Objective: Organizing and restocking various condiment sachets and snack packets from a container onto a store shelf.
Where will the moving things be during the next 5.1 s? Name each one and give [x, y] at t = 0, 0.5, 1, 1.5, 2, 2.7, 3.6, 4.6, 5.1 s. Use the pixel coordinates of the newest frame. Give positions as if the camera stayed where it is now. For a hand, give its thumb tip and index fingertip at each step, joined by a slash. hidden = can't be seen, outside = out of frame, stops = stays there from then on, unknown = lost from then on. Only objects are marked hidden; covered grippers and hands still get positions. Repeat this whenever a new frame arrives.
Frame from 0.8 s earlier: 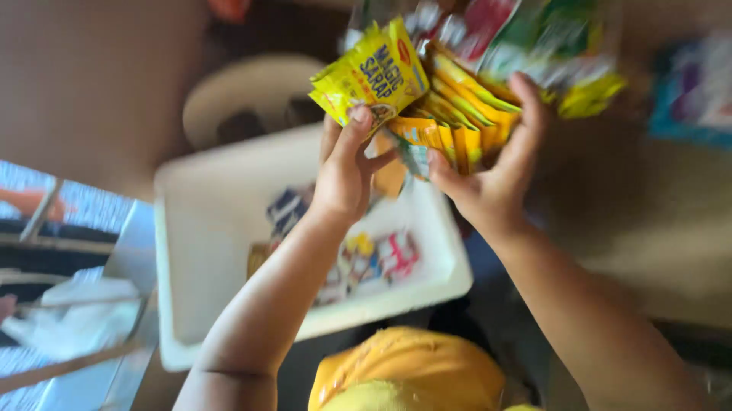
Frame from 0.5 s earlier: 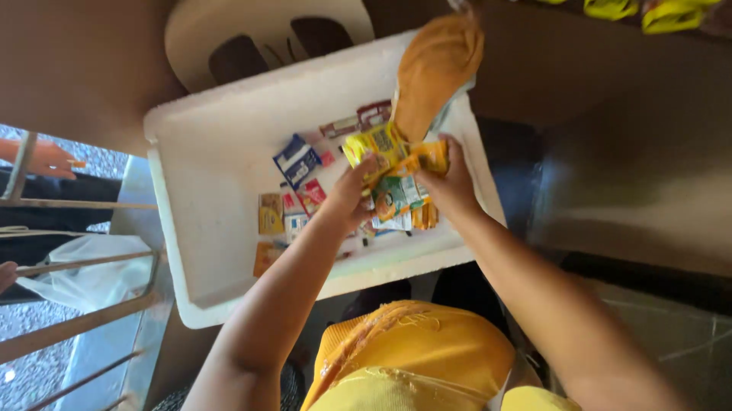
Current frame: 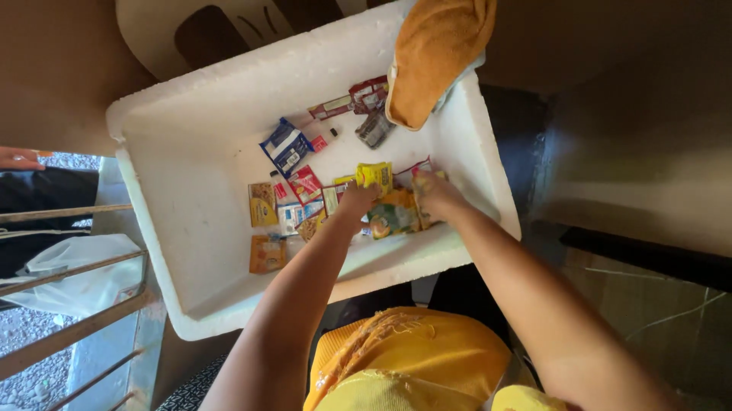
bunch of yellow and orange seasoning sachets: [392, 201] [469, 151] stops
left hand: [386, 193]/[379, 188] [401, 163]/[402, 147] outside unknown
right hand: [416, 200]/[417, 174] [417, 160]/[415, 150] outside unknown

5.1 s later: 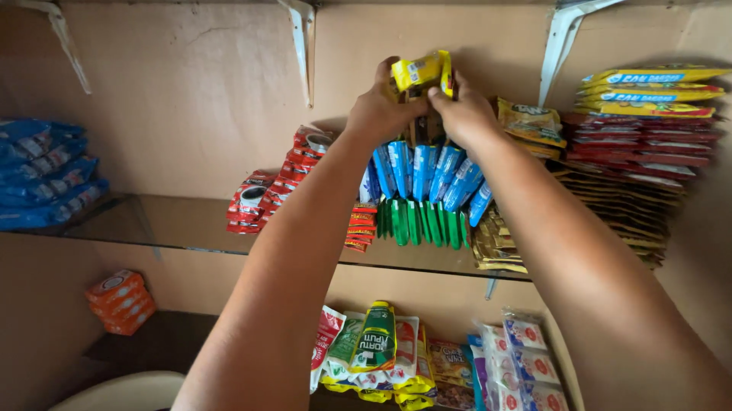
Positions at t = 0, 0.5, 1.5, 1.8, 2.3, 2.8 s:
bunch of yellow and brown snack packets: [423, 78] [425, 70] [337, 244] [240, 405] outside outside
left hand: [427, 103]/[392, 58] [430, 93]/[403, 44] [355, 314]/[288, 213] outside/[216, 365] outside outside
right hand: [430, 91]/[445, 70] [450, 58]/[434, 72] [392, 232]/[386, 185] [275, 399]/[289, 344] outside outside

